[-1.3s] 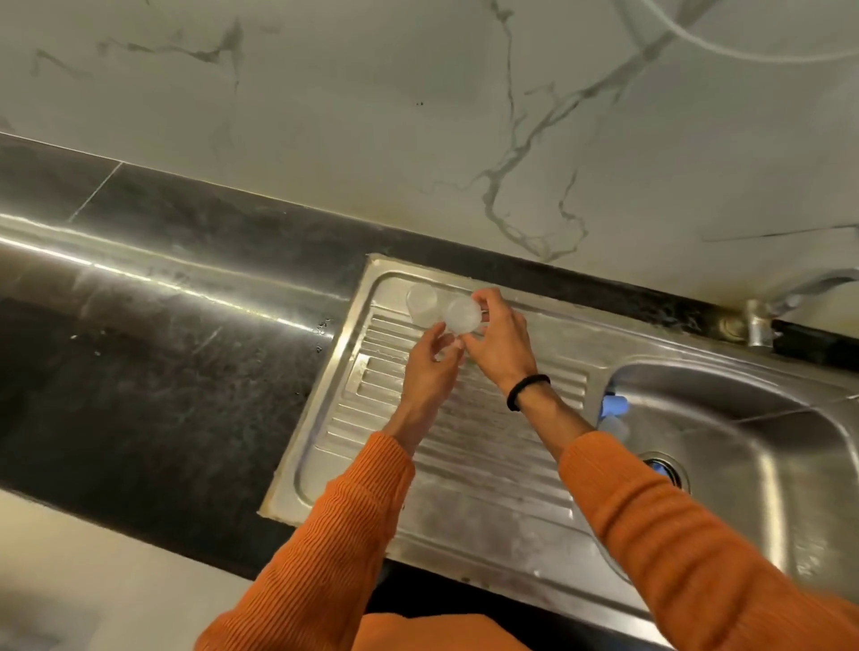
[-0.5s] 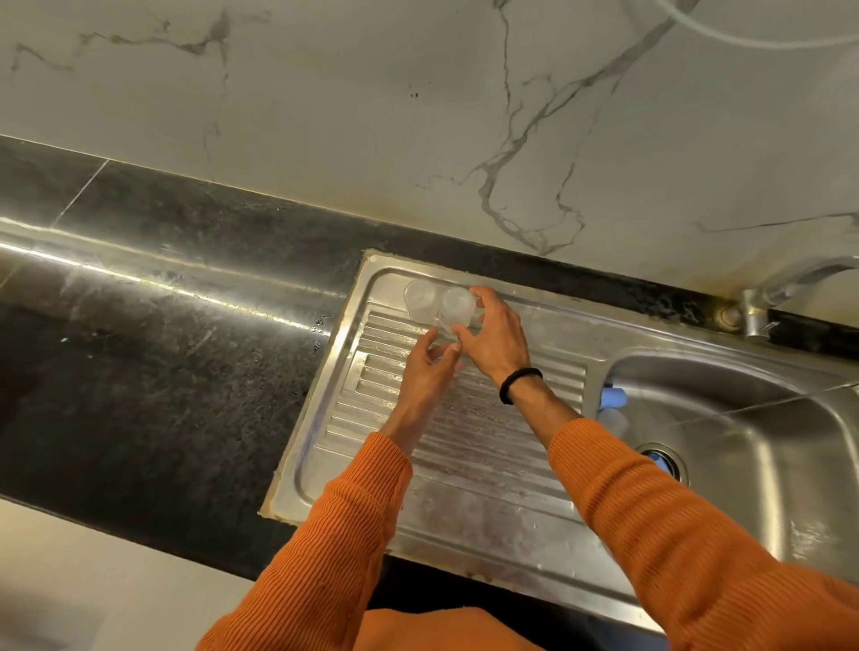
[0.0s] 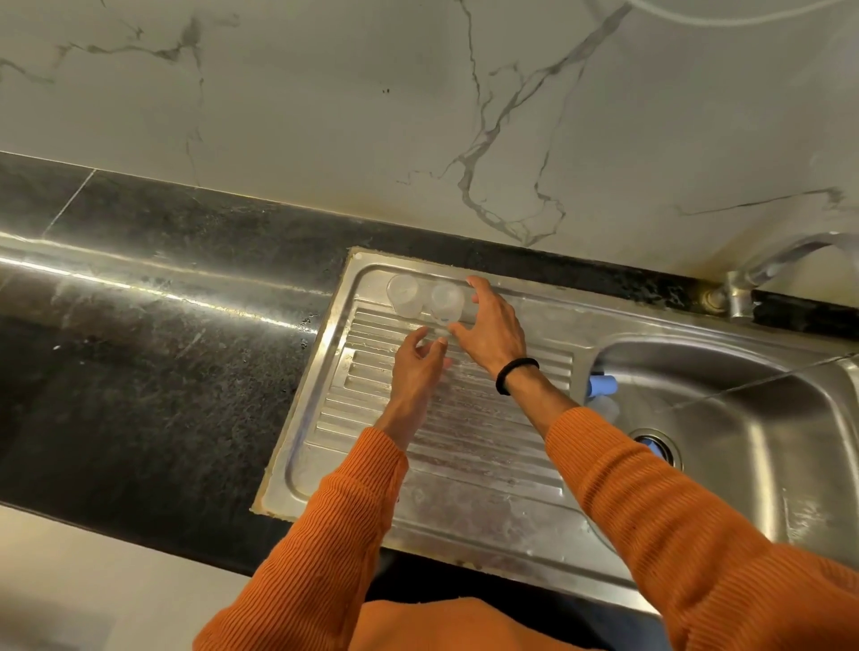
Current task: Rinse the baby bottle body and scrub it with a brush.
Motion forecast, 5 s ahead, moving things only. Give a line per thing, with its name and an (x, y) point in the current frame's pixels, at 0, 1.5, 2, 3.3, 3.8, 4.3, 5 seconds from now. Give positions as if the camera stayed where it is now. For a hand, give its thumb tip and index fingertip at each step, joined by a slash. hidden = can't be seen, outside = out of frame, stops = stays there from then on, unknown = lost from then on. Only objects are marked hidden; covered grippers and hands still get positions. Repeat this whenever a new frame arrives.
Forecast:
translucent baby bottle body: (603, 409) (743, 395) (799, 386) (782, 403) (806, 396) (835, 396) (811, 385)
left hand: (443, 335)/(421, 325) (709, 392)/(692, 377) (798, 388)/(785, 365) (771, 420)/(744, 377) (787, 416)/(751, 375) outside/(806, 408) (822, 357)/(778, 375)
right hand: (447, 325)/(469, 280) (728, 375)/(712, 383) (775, 359)/(724, 367) (781, 360)/(776, 394) (800, 363)/(802, 388) (829, 376)/(825, 355) outside

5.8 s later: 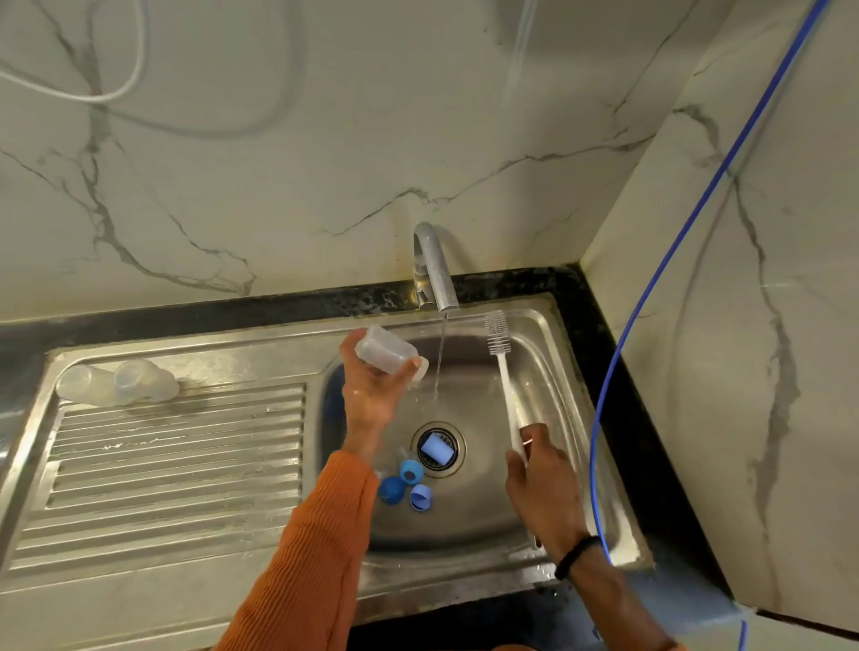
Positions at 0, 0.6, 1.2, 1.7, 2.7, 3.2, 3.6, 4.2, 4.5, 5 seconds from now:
translucent baby bottle body: (389, 353) (382, 381) (395, 379) (396, 372) (395, 361) (377, 351) (379, 343) (352, 333) (361, 329) (380, 335)
white and grey bottle brush: (514, 427) (496, 473) (448, 495) (450, 473) (445, 469) (451, 486) (448, 493) (472, 449) (451, 482) (474, 435)
left hand: (418, 361)/(369, 332) (398, 377)/(378, 367) (389, 356)/(406, 361) (371, 338)/(413, 356) (365, 330)/(413, 342) (348, 313)/(384, 331) (349, 313)/(382, 324) (307, 311)/(346, 314) (326, 303)/(375, 304) (340, 295)/(362, 301)
right hand: (514, 453)/(521, 438) (516, 503)/(506, 468) (437, 534)/(447, 481) (451, 486)/(450, 444) (447, 481)/(450, 436) (466, 513)/(453, 462) (452, 517)/(456, 464) (473, 484)/(488, 476) (476, 484)/(450, 509) (494, 437)/(479, 425)

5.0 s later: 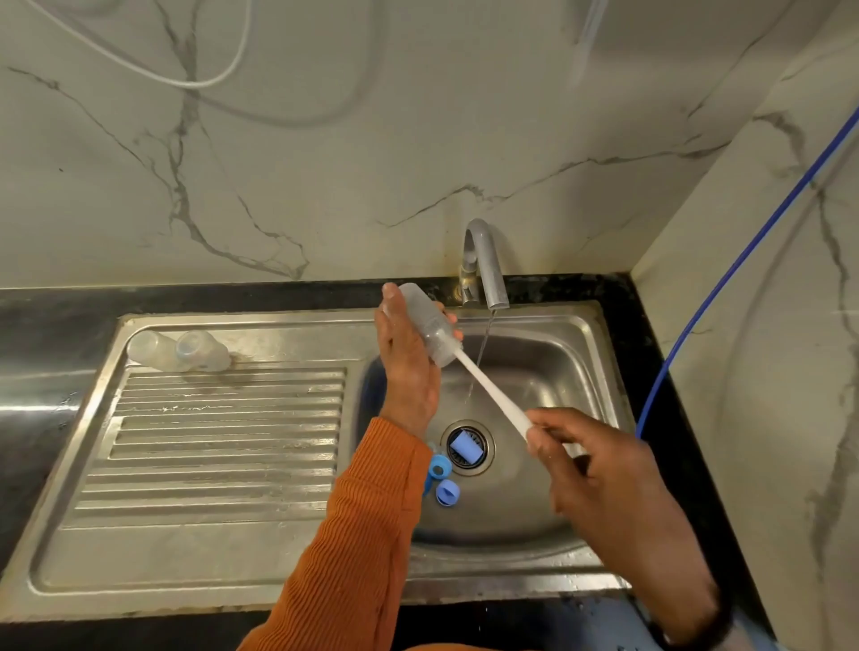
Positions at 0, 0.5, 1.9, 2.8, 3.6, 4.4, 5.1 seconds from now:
translucent baby bottle body: (428, 325) (409, 329) (394, 352) (431, 371) (477, 362) (468, 365) (465, 341)
white and grey bottle brush: (526, 427) (544, 506) (481, 466) (530, 475) (641, 394) (669, 397) (669, 397)
left hand: (395, 283)/(413, 291) (382, 296)/(391, 313) (380, 338)/(388, 350) (418, 355)/(425, 362) (464, 339)/(472, 362) (453, 346)/(464, 368) (445, 340)/(463, 349)
right hand: (539, 435)/(525, 421) (563, 521)/(545, 495) (484, 484)/(476, 441) (530, 469)/(509, 432) (639, 424)/(643, 396) (568, 387)/(584, 372) (452, 313)/(476, 319)

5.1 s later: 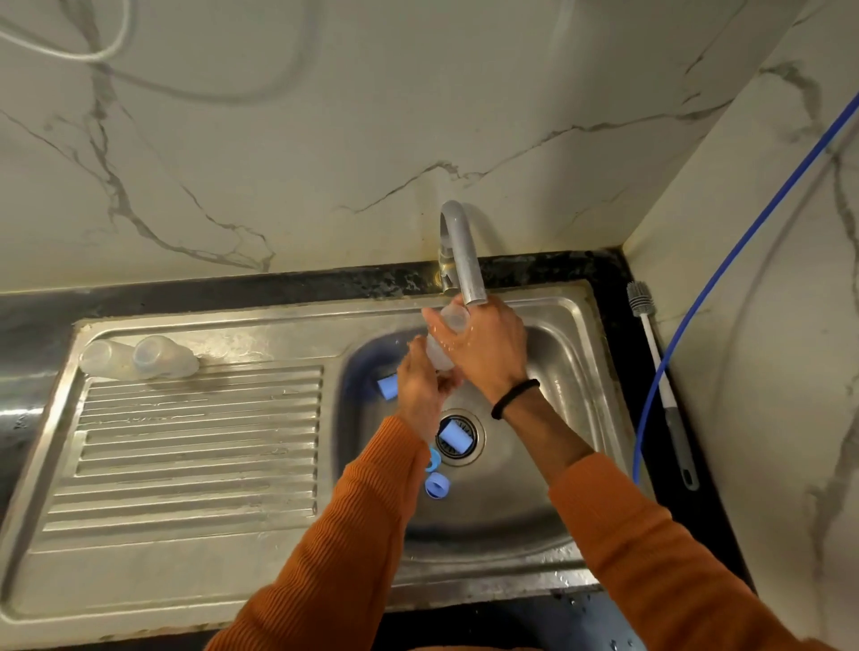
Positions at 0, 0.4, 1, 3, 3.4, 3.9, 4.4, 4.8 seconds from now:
translucent baby bottle body: (444, 337) (462, 323) (471, 361) (445, 357) (452, 340) (464, 328) (464, 368) (451, 375)
left hand: (423, 336)/(443, 344) (403, 360)/(421, 364) (430, 398)/(419, 358) (436, 342)/(436, 344) (432, 330)/(450, 341) (445, 334)/(461, 338) (436, 358)/(451, 368) (459, 394)/(441, 350)
right hand: (427, 310)/(454, 313) (460, 331)/(476, 304) (468, 359)/(477, 336) (455, 334)/(456, 351) (435, 326)/(459, 320) (458, 325)/(472, 310) (473, 351)/(471, 330) (471, 370)/(459, 363)

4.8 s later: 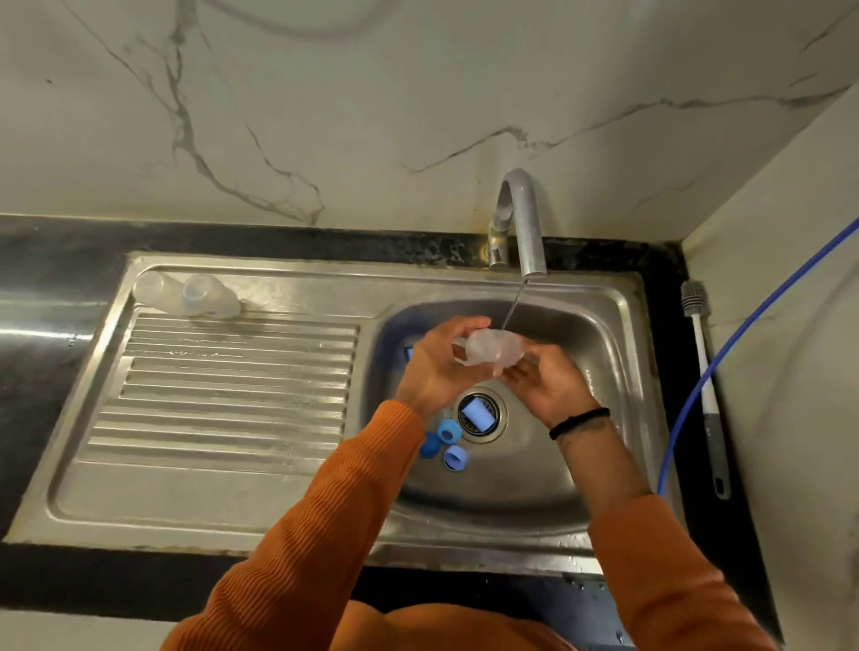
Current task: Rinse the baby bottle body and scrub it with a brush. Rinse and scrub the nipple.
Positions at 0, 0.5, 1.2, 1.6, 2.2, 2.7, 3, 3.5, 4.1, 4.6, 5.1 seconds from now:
translucent baby bottle body: (490, 349) (438, 363) (245, 330) (238, 302) (247, 298) stops
left hand: (499, 368)/(486, 322) (454, 375)/(430, 335) (214, 348)/(224, 328) (218, 331)/(225, 311) (216, 329)/(213, 312) (267, 357)/(280, 362) (366, 388)/(373, 394) (421, 408)/(420, 409) (437, 419)/(436, 418) (416, 427)/(421, 429) (413, 411)/(419, 411)
right hand: (512, 347)/(499, 338) (448, 385)/(460, 351) (227, 350)/(249, 315) (226, 319)/(239, 287) (233, 319)/(259, 274) (280, 338)/(306, 303) (405, 384)/(416, 370) (466, 454)/(467, 443) (479, 429)/(480, 418) (457, 415)/(457, 414) (456, 403)/(452, 409)

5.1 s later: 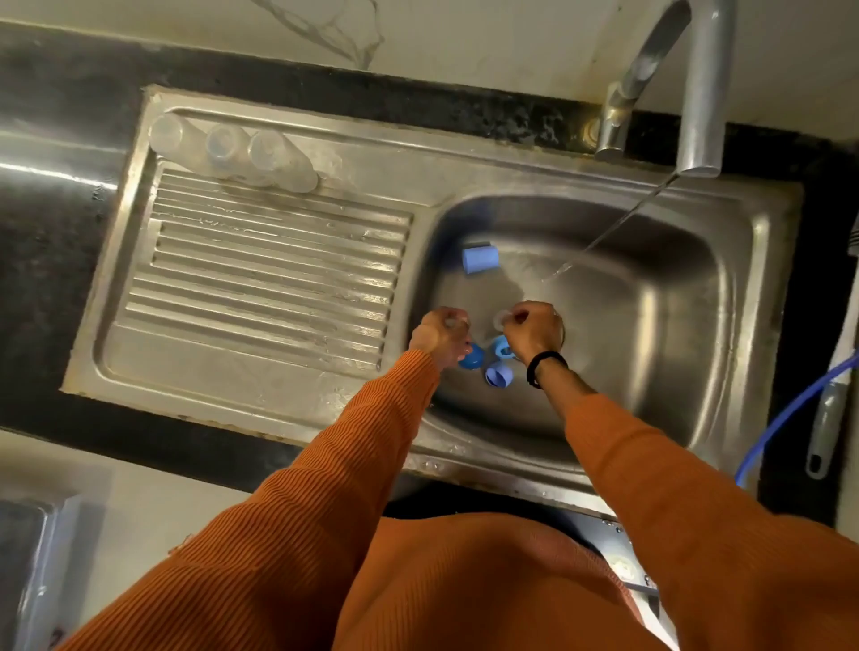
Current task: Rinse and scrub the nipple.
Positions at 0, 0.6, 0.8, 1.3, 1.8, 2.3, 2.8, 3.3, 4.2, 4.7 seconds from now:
white and grey bottle brush: (843, 349) (843, 349) (843, 349) (843, 349) (843, 349) (843, 349) (854, 339) (756, 294) (584, 407) (547, 406)
clear bottle nipple: (505, 319) (605, 234) (611, 238) (614, 246) (611, 228) (621, 235) (613, 230) (596, 233) (531, 246) (536, 246)
left hand: (464, 322)/(472, 325) (588, 256)/(598, 228) (594, 236)/(599, 226) (607, 221)/(606, 234) (618, 225)/(616, 209) (614, 216)/(601, 232) (612, 210)/(621, 233) (611, 223)/(605, 215) (540, 223)/(545, 242) (542, 210)/(548, 238)
right hand: (512, 319)/(507, 325) (598, 232)/(605, 229) (605, 244)/(607, 234) (611, 256)/(604, 242) (611, 239)/(607, 224) (637, 231)/(654, 231) (850, 341)/outside (768, 302)/(760, 299) (576, 413)/(582, 366) (548, 398)/(553, 359)

